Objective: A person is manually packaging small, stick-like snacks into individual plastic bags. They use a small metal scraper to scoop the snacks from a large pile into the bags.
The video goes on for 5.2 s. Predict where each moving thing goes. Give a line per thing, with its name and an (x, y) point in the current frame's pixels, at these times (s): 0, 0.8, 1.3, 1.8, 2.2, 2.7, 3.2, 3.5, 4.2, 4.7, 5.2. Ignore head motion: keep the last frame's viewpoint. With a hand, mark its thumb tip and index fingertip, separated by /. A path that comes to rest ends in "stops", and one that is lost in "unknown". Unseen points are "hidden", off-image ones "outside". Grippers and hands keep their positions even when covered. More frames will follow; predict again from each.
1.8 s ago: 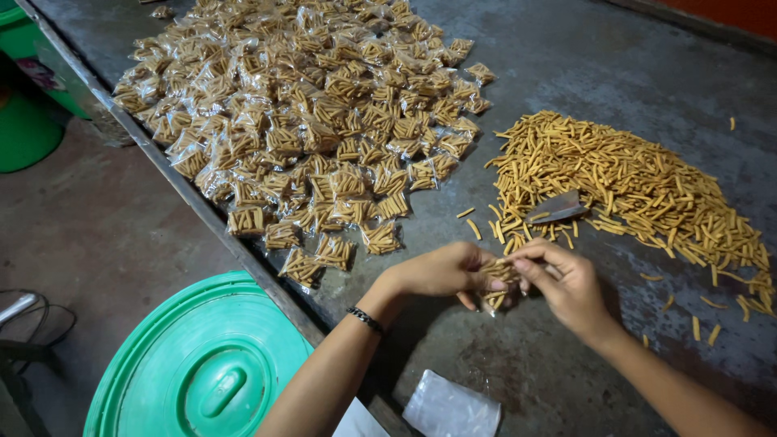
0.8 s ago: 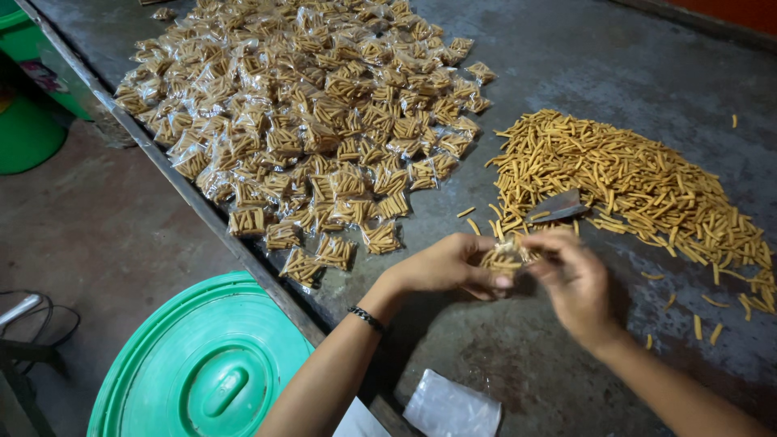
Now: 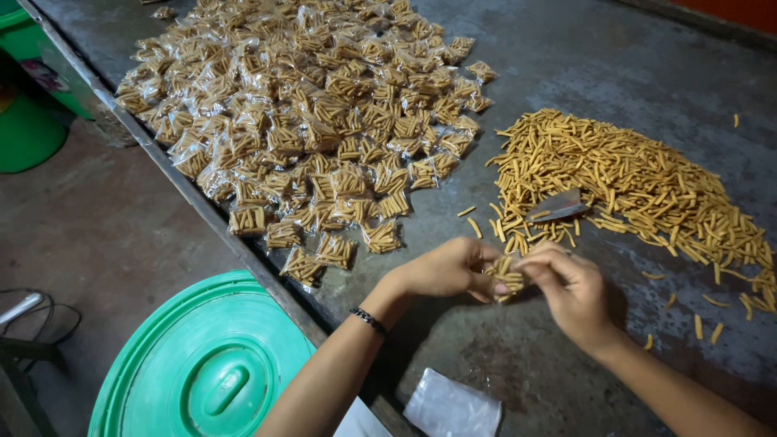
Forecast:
small clear plastic snack bag: (505, 278) (508, 273) (512, 264) (513, 264) (509, 252) (508, 276) (504, 277) (503, 280) (506, 275) (514, 262) (522, 236)
left hand: (510, 293)/(514, 281) (514, 257)/(516, 252) (515, 290)/(514, 272) (508, 271)/(508, 264) (514, 273)/(515, 239) (517, 280)/(516, 278) (514, 292)/(506, 280) (511, 291)/(507, 281) (514, 291)/(514, 276) (512, 255)/(511, 255) (505, 246)/(504, 238)
right hand: (525, 262)/(515, 269) (519, 259)/(520, 261) (538, 249)/(526, 251) (530, 253)/(521, 258) (527, 260)/(524, 253) (554, 248)/(534, 244) (532, 257)/(524, 248) (527, 264)/(515, 259) (550, 246)/(552, 236) (526, 255)/(528, 256) (539, 250)/(543, 254)

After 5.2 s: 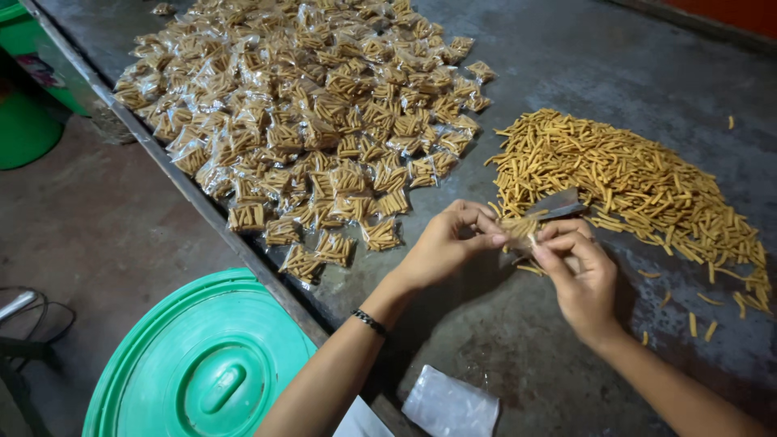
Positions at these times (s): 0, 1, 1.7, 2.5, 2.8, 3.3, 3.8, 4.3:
small metal scraper: (556, 206) (556, 206) (557, 205) (719, 145) outside (715, 192) (687, 198) (568, 339)
pile of loose yellow snack sticks: (617, 177) (617, 177) (617, 177) (621, 171) (631, 175) (624, 184) (628, 234) (628, 210)
left hand: (503, 242)/(502, 235) (511, 256)/(524, 247) (336, 148)/(322, 136) (556, 177)/(520, 133) (560, 117)/(528, 96) (600, 125)/(588, 120) (583, 167)/(596, 184) (471, 372)/(468, 360)
right hand: (536, 247)/(541, 250) (536, 248)/(547, 266) (567, 215)/(557, 201) (751, 184)/(720, 158) outside (705, 197)/(705, 184) (707, 213)/(690, 204) (545, 340)/(553, 343)

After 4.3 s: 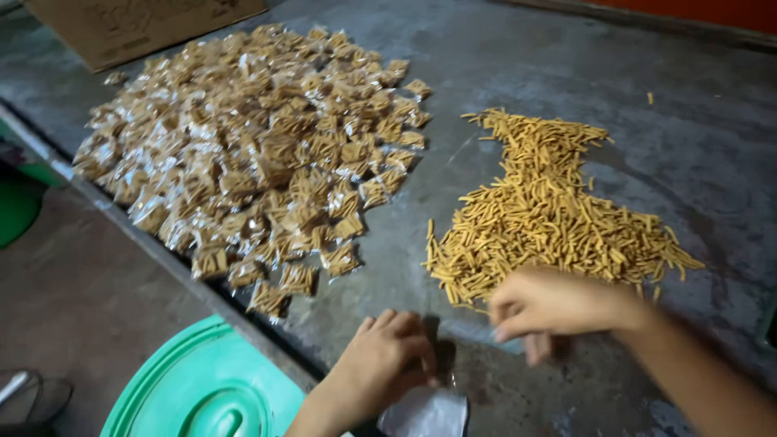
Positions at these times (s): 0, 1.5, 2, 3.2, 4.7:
small metal scraper: (510, 337) (483, 228) (486, 226) (474, 241) (495, 214)
small clear plastic snack bag: hidden (428, 252) (430, 248) (434, 262) (458, 280)
left hand: (436, 384)/(431, 372) (431, 238)/(433, 252) (430, 243)/(425, 249) (434, 252)/(438, 248) (464, 294)/(470, 283)
right hand: (496, 341)/(504, 343) (509, 231)/(508, 232) (512, 228)/(513, 230) (501, 241)/(498, 238) (473, 264)/(462, 258)

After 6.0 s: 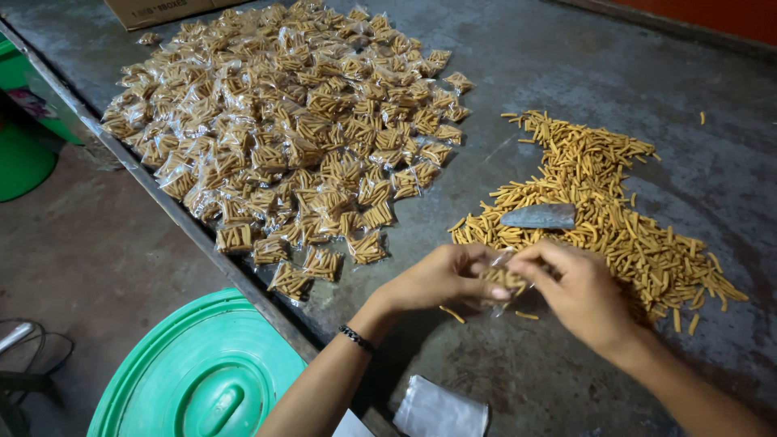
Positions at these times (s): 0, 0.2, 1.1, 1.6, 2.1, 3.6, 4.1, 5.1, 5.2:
small metal scraper: (540, 216) (540, 216) (540, 216) (540, 216) (540, 216) (530, 221) (517, 210) (513, 232) (514, 231)
small clear plastic snack bag: (501, 282) (573, 274) (505, 269) (494, 267) (505, 245) hidden hidden hidden hidden
small clear plastic snack bag: hidden hidden hidden hidden hidden hidden (456, 387) (467, 228) (466, 233)
left hand: (506, 298)/(514, 271) (470, 235)/(508, 239) (502, 276)/(512, 260) (508, 283)/(516, 250) (497, 258)/(496, 245) (302, 280)/(315, 260) (443, 383)/(455, 380) (462, 219)/(460, 219) (460, 229)/(455, 235)
right hand: (515, 259)/(509, 266) (555, 277)/(572, 281) (517, 260)/(514, 261) (510, 272)/(516, 269) (517, 260)/(522, 255) (551, 236)/(541, 222) (538, 218)/(539, 215) (532, 246)/(529, 242) (533, 242)/(530, 239)

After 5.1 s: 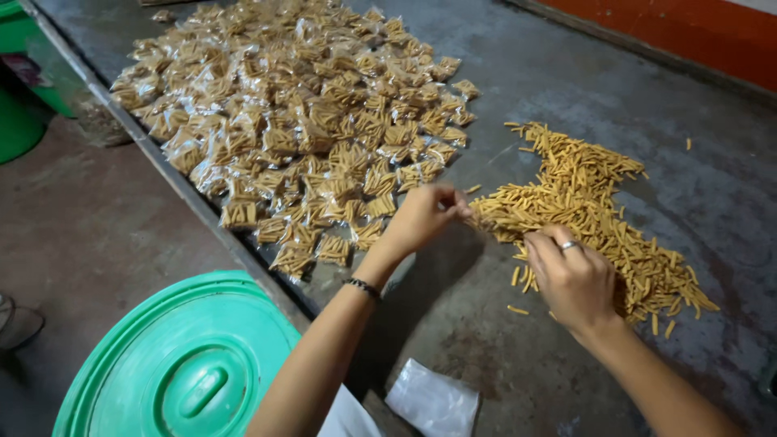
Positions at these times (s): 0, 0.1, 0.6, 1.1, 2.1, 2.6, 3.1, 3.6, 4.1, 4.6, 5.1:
small metal scraper: (515, 228) (517, 227) (508, 231) (509, 231) (514, 230) (498, 240) (500, 241) (498, 251) (504, 256) (516, 232) (508, 235)
small clear plastic snack bag: (471, 221) (469, 226) (452, 236) (453, 229) (460, 226) (473, 248) (476, 251) (485, 253) (487, 255) (486, 261) (487, 265)
left hand: (468, 211)/(465, 212) (465, 221)/(458, 228) (456, 231)/(453, 226) (461, 218)/(461, 221) (459, 214)/(465, 218) (482, 243)/(488, 235) (478, 240)/(485, 222) (483, 257)/(496, 230) (489, 273)/(499, 250) (485, 283)/(493, 259) (491, 283)/(493, 268)
right hand: (532, 243)/(529, 239) (533, 238)/(531, 236) (528, 239)/(525, 237) (531, 239)/(526, 236) (538, 233)/(537, 233) (518, 249)/(511, 250) (520, 247)/(513, 245) (508, 253)/(509, 245) (520, 248)/(532, 235) (523, 257)/(526, 241) (518, 256)/(520, 227)

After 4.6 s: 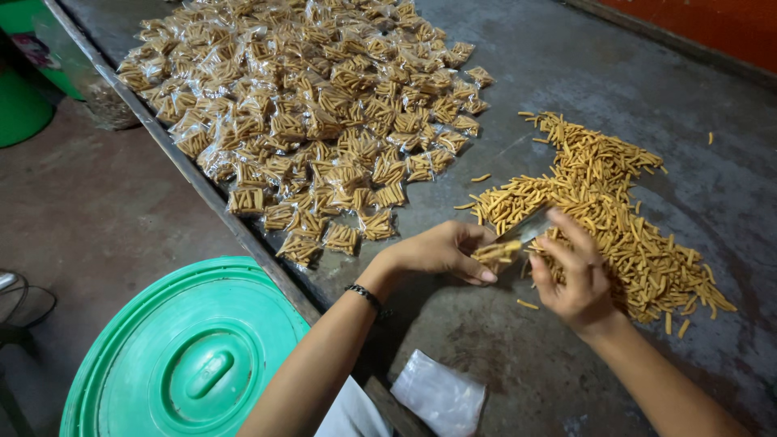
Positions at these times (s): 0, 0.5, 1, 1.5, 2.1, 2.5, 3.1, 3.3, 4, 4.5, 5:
small clear plastic snack bag: (494, 256) (496, 260) (500, 264) (498, 264) (498, 265) (504, 260) (507, 262) (508, 262) (509, 274) (507, 247) (525, 226)
left hand: (493, 279)/(502, 254) (500, 279)/(502, 263) (502, 269)/(509, 261) (501, 271)/(509, 258) (502, 273)/(511, 251) (511, 270)/(521, 236) (512, 289)/(515, 277) (516, 281)/(519, 280) (512, 266)/(516, 254) (504, 230)/(501, 216) (513, 230)/(502, 226)
right hand: (534, 253)/(539, 237) (529, 252)/(532, 222) (531, 245)/(527, 233) (520, 246)/(514, 242) (511, 253)/(506, 245) (520, 248)/(519, 245) (520, 242)/(517, 241) (516, 250)/(511, 230) (523, 246)/(522, 247) (526, 238)/(531, 234) (537, 234)/(533, 249)

